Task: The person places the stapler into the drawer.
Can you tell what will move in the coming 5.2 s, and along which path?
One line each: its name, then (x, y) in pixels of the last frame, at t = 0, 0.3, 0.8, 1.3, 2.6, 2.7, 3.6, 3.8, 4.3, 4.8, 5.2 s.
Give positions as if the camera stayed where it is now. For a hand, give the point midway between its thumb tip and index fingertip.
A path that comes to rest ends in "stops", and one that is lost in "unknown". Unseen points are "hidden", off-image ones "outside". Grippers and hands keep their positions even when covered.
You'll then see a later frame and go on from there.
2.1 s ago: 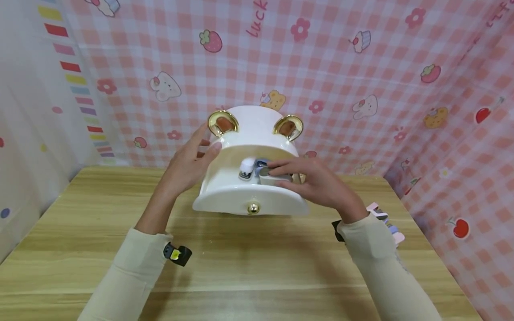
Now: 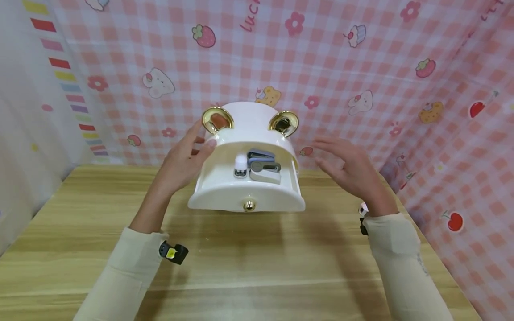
pink stapler: (364, 210) (364, 210) (364, 210) (364, 210) hidden hidden hidden hidden (361, 180) (354, 161) (349, 151)
right hand: (311, 155) (322, 154) (349, 157) (357, 170) (356, 201) (356, 202) (358, 194) (357, 193) (353, 178) (347, 156) (339, 145)

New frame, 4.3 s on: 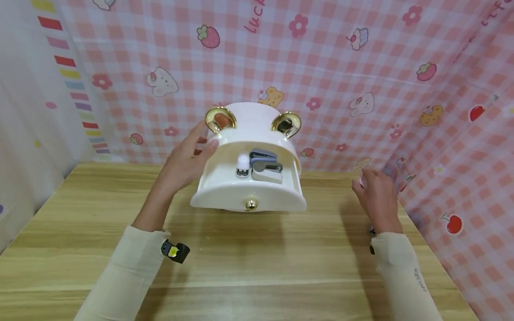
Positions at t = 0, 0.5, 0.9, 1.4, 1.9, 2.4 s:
pink stapler: (362, 181) (356, 162) (352, 151) (318, 145) (281, 160) (278, 167)
right hand: (354, 179) (349, 157) (340, 146) (308, 142) (274, 162) (271, 170)

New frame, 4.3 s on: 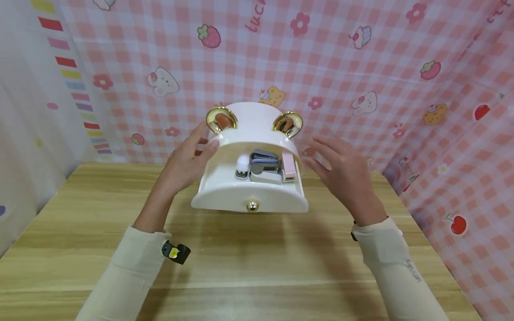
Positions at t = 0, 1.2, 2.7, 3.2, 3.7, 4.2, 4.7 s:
light blue stapler: (382, 225) (382, 225) (379, 221) (376, 223) (376, 221) (377, 206) (376, 189)
right hand: (303, 152) (372, 160) (366, 209) (361, 221) (363, 216) (364, 199) (362, 186)

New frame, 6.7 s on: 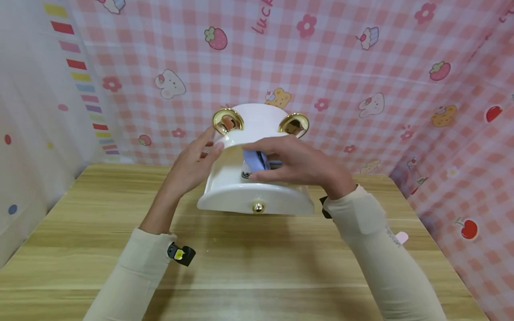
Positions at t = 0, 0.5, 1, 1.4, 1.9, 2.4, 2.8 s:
light blue stapler: (255, 160) (245, 169) (246, 171) (242, 173) stops
right hand: (245, 165) (235, 174) (234, 173) (233, 173) (235, 171) (253, 169) (285, 163)

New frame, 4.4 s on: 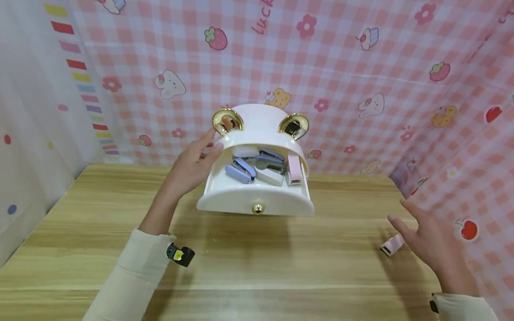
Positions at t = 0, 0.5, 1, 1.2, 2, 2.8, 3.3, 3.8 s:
pink stapler: (393, 244) (393, 244) (393, 241) (391, 243) (392, 242) (401, 223) (398, 202) (384, 183)
right hand: (388, 206) (385, 217) (377, 229) (377, 233) (384, 232) (389, 218) (386, 194) (371, 181)

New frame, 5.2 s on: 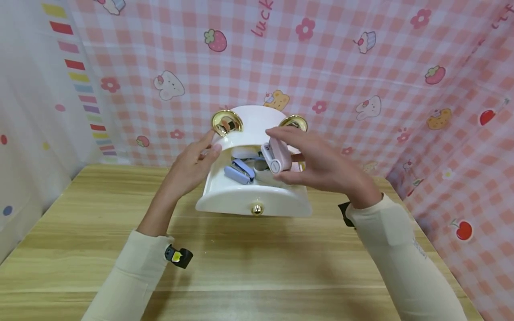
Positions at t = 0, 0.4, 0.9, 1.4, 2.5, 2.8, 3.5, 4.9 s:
pink stapler: (276, 156) (254, 162) (244, 175) (240, 177) stops
right hand: (270, 157) (249, 164) (232, 181) (235, 185) (259, 173) (279, 160) (315, 161) (266, 224)

